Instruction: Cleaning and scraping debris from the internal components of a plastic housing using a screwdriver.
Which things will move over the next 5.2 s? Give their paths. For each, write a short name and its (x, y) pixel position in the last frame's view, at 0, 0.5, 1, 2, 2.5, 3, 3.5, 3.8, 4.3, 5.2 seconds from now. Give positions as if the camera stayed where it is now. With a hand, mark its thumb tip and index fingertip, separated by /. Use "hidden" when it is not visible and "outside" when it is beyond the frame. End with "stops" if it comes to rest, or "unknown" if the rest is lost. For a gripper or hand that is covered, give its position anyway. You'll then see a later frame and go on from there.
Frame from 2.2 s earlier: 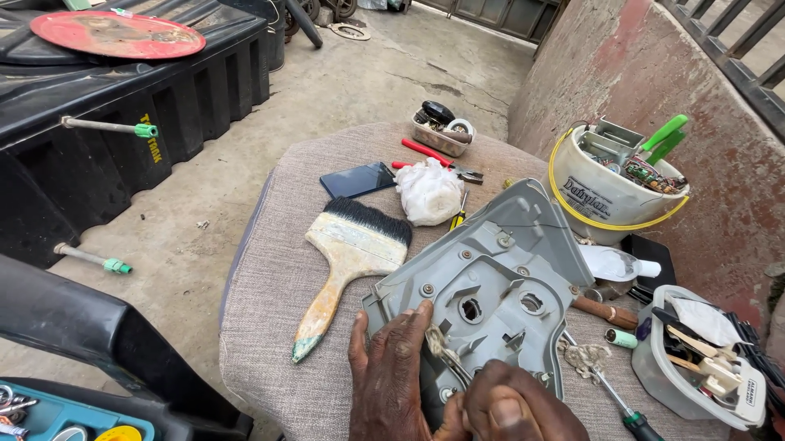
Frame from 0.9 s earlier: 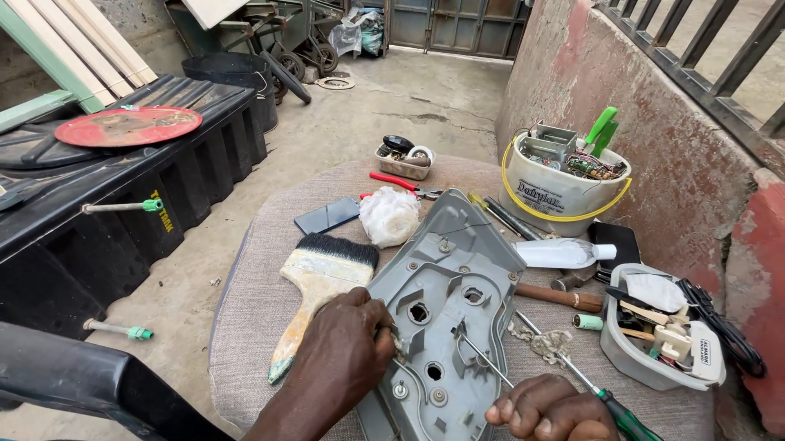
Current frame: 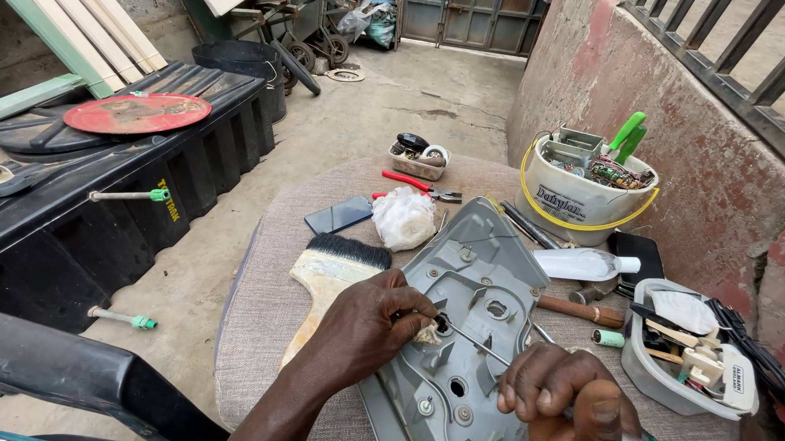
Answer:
gray plastic tail light housing: (464, 328) (461, 315) (460, 316) (448, 313) (445, 317) (449, 315) (450, 310) (452, 308) (450, 305) (446, 312)
clear-handled screwdriver: (540, 382) (532, 377) (516, 367) (498, 345) (515, 311) (534, 311) (534, 318) (538, 313) (479, 305) (488, 283)
small dirty rag wad: (426, 332) (423, 330) (426, 327) (417, 330) (415, 333) (421, 317) (427, 314) (430, 312) (419, 306) (410, 316)
left hand: (424, 319)/(433, 318) (423, 316)/(435, 303) (414, 319)/(425, 289) (408, 321)/(411, 291) (408, 320)/(412, 292) (406, 318)/(419, 306) (405, 319)/(421, 311) (404, 319)/(421, 316) (402, 316)/(418, 309) (401, 324)/(408, 303)
right hand: (603, 390)/(547, 409) (544, 350)/(506, 377) (526, 332)/(493, 364) (506, 322)/(499, 365) (517, 267)/(513, 314) (549, 258)/(535, 308) (543, 269)/(532, 314) (552, 265)/(540, 314) (439, 297)/(474, 327) (467, 247)/(485, 293)

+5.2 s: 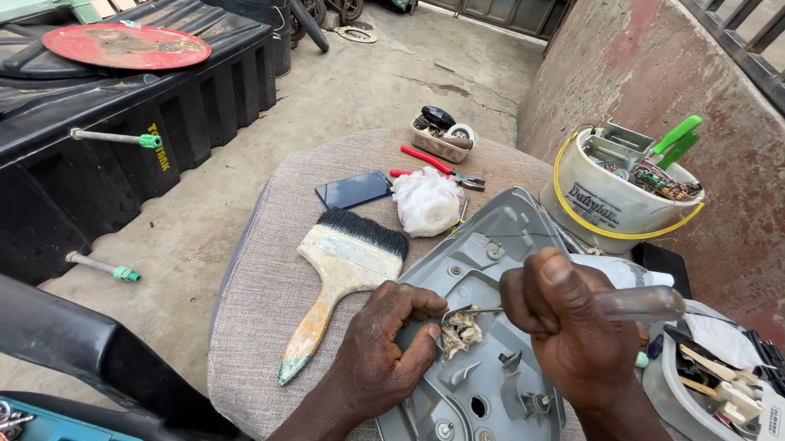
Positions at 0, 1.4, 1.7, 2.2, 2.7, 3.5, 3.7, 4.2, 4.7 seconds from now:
gray plastic tail light housing: (488, 325) (478, 339) stops
clear-handled screwdriver: (564, 307) (504, 312) (499, 322) (496, 336) (507, 330) (548, 345) (547, 357) (555, 327) (568, 345)
small dirty rag wad: (460, 332) (453, 338) (453, 339) (454, 336) (448, 331) (439, 347) (437, 346) (447, 339) (451, 336)
left hand: (433, 331)/(444, 308) (414, 325)/(437, 311) (413, 328)/(435, 310) (412, 329)/(434, 311) (411, 332)/(433, 312) (413, 333)/(437, 309) (414, 331)/(441, 314) (427, 335)/(452, 320) (420, 335)/(452, 318)
right hand: (545, 261)/(554, 317) (473, 314)/(480, 324) (460, 329)/(473, 342) (488, 342)/(462, 326) (471, 322)/(471, 318) (551, 297)/(544, 349) (555, 312)/(542, 359) (554, 273)/(543, 334) (577, 296)/(562, 345)

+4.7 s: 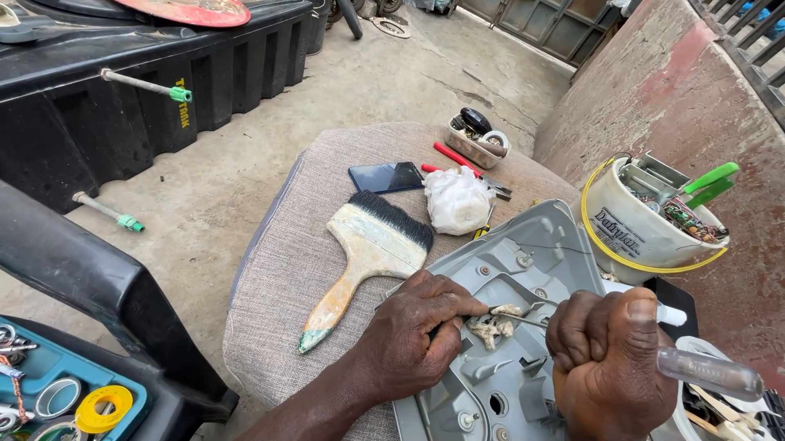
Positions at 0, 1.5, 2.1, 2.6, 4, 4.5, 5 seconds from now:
clear-handled screwdriver: (619, 350) (580, 383) (605, 327) (602, 307) (633, 334) (665, 361) (608, 319)
small dirty rag wad: (494, 326) (491, 324) (492, 325) (497, 323) (506, 326) (512, 330) (518, 297)
left hand: (453, 322)/(488, 310) (457, 323)/(489, 310) (459, 320)/(489, 289) (457, 321)/(489, 289) (456, 322)/(487, 291) (457, 324)/(490, 295) (459, 324)/(490, 299)
right hand: (642, 303)/(607, 350) (559, 330)/(554, 378) (611, 280)/(593, 336) (597, 266)/(583, 320) (664, 279)/(630, 334) (688, 301)/(653, 357) (619, 276)/(588, 322)

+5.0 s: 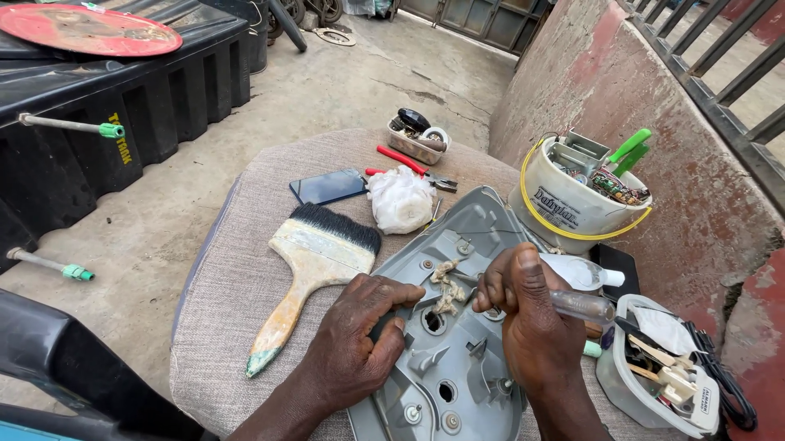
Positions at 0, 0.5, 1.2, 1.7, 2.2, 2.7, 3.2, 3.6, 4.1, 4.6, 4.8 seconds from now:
gray plastic tail light housing: (451, 323) (451, 320) (451, 320) (452, 321) (458, 327) (483, 334) (500, 328) (492, 327) (495, 328) (500, 320) (496, 315)
clear-handled screwdriver: (527, 294) (526, 288) (541, 277) (532, 297) (616, 346) (564, 409) (557, 403) (543, 401) (539, 402) (538, 395) (535, 390)
small dirty rag wad: (446, 287) (449, 284) (450, 284) (452, 292) (466, 338) (479, 343) (483, 330) (486, 321) (490, 311) stops
left hand: (398, 321)/(424, 293) (397, 322)/(422, 293) (394, 326)/(420, 292) (392, 325)/(418, 295) (396, 326)/(421, 301) (471, 353)/(468, 336) (468, 303)/(455, 311) (464, 339)/(452, 342) (473, 305)/(477, 310) (498, 298)/(485, 294) (495, 302)/(486, 300)
right hand: (530, 252)/(513, 300) (524, 244)/(514, 295) (533, 238)/(531, 285) (511, 253)/(503, 311) (621, 301)/(592, 344) (540, 367)/(523, 335) (523, 372)/(518, 367) (511, 373)/(509, 371) (497, 372)/(507, 375) (494, 370)/(504, 371) (487, 369)/(507, 377)

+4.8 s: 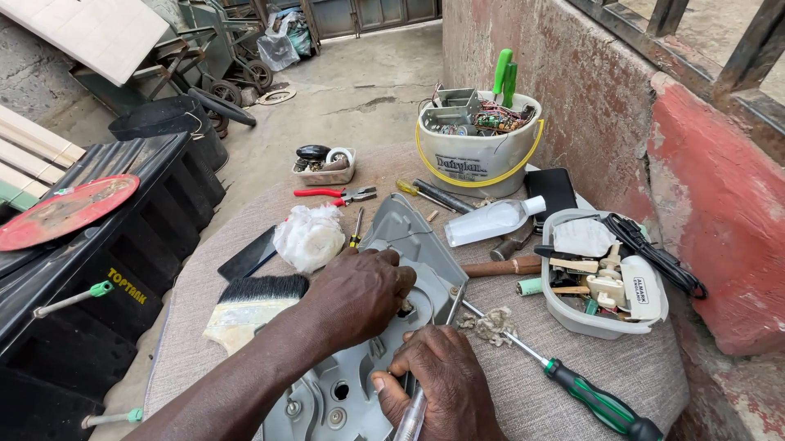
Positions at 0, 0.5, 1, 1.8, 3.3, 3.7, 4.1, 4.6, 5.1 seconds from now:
gray plastic tail light housing: (368, 325) (364, 329) (359, 333) (358, 351) (355, 364) (352, 368) (356, 371) (347, 370) (344, 371)
clear-handled screwdriver: (429, 377) (431, 376) (432, 377) (429, 391) (426, 391) (422, 396) (430, 397) (422, 399) (417, 399)
small dirty rag wad: (405, 306) (370, 328) (365, 349) (356, 386) outside outside outside outside outside
left hand: (400, 300)/(394, 301) (360, 310)/(362, 329) (379, 324)/(359, 326) (357, 372)/(352, 366) outside outside outside outside outside
right hand: (376, 379)/(396, 378) (376, 381)/(395, 379) (379, 381)/(397, 381) (381, 384)/(396, 387) (382, 385)/(396, 387) (379, 388)/(392, 389) (390, 382)/(401, 387) (379, 394)/(392, 397) (377, 394)/(389, 396)

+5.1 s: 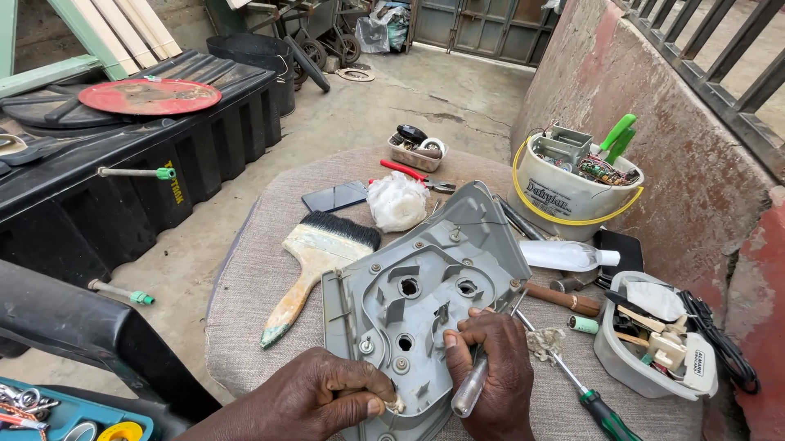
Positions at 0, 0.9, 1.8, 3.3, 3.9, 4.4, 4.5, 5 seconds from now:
clear-handled screwdriver: (486, 355) (482, 360) (499, 362) (592, 392) outside outside (492, 432) (467, 435)
small dirty rag wad: (394, 402) (395, 406) (346, 438) (335, 384) (342, 379) (348, 394) stops
left hand: (383, 405)/(393, 415) (395, 415)/(380, 423) (339, 436)/outside (336, 388)/(338, 375) (342, 384)/(347, 373) (344, 393)/(348, 392) (345, 388)/(350, 393) (346, 388)/(348, 384)
right hand: (451, 338)/(459, 344) (445, 340)/(455, 342) (469, 328)/(470, 333) (592, 344)/(571, 337) outside outside outside/(547, 439) (547, 438)/(538, 430)

